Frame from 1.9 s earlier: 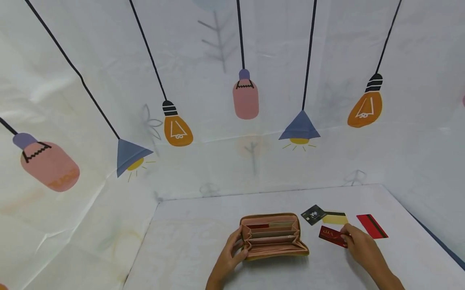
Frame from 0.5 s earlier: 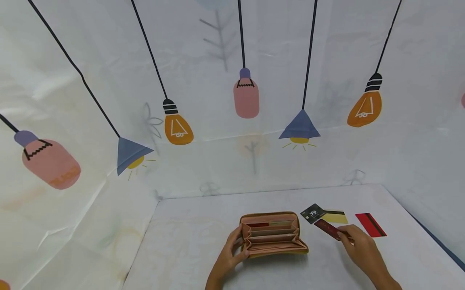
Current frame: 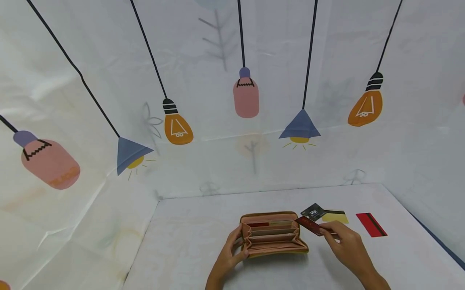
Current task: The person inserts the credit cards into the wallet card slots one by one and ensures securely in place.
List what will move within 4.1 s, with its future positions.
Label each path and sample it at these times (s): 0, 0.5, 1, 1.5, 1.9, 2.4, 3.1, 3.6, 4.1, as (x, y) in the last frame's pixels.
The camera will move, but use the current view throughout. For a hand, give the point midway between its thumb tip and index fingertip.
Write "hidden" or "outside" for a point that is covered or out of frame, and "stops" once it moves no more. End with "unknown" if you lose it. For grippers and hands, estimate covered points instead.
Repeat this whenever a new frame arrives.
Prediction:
dark red credit card: (310, 226) (294, 225) (279, 231) (264, 236) (262, 240) (260, 242) (260, 246) stops
right hand: (324, 234) (308, 233) (292, 237) (274, 242) (272, 245) (270, 247) (271, 253) (268, 257) (266, 258)

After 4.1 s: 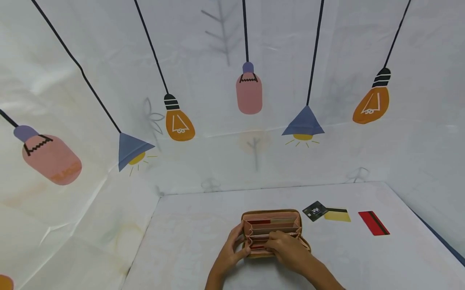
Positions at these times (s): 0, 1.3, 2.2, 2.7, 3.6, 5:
right hand: (268, 255) (266, 252) (267, 253) (268, 252) (356, 224) (383, 232)

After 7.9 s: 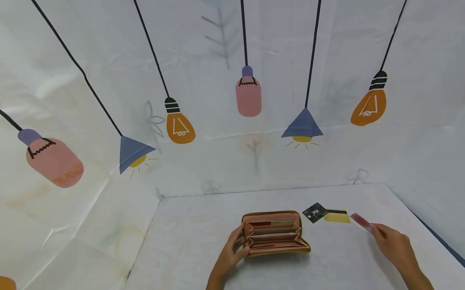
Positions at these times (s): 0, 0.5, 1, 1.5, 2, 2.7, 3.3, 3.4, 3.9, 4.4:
bright red credit card with black stripe: (362, 222) (339, 226) (316, 227) (299, 229) (289, 231) (284, 236) (281, 240) (279, 242) (283, 245) (284, 247)
right hand: (379, 233) (353, 232) (329, 233) (311, 235) (298, 235) (292, 240) (287, 244) (286, 245) (294, 248) (294, 254)

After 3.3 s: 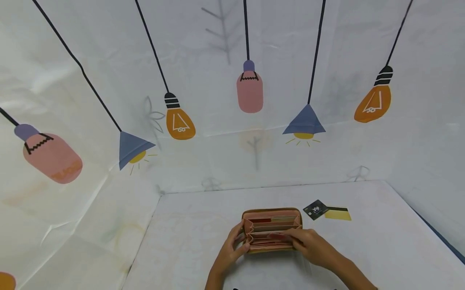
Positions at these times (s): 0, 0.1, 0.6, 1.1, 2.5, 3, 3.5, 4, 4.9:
right hand: (287, 242) (287, 243) (294, 246) (295, 251) (295, 254) (293, 251) (293, 250) (292, 250) (296, 245)

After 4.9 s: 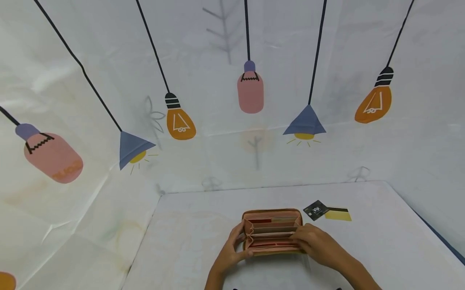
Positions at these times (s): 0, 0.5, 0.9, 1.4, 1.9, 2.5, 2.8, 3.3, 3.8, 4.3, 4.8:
yellow credit card with black stripe: (338, 214) (338, 214) (338, 214) (334, 212) (336, 213) (336, 213) (336, 214) (339, 215) (343, 215) (341, 208) (306, 215)
right hand: (296, 245) (312, 233) (323, 222) (333, 212) (338, 211) (340, 214) (343, 217) (347, 221) (351, 214) (351, 209) (317, 221)

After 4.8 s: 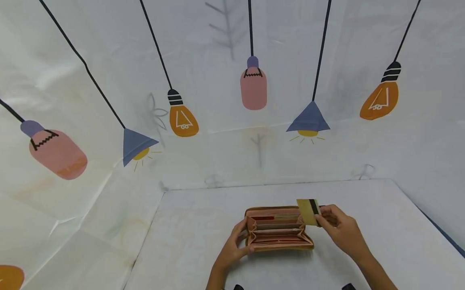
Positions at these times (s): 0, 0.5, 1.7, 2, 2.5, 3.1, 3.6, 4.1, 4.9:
yellow credit card with black stripe: (310, 213) (269, 232) (263, 236) (264, 237) (265, 240) (262, 243) stops
right hand: (320, 219) (279, 241) (272, 244) (273, 244) (275, 248) (272, 252) (272, 253) (274, 256) (269, 254)

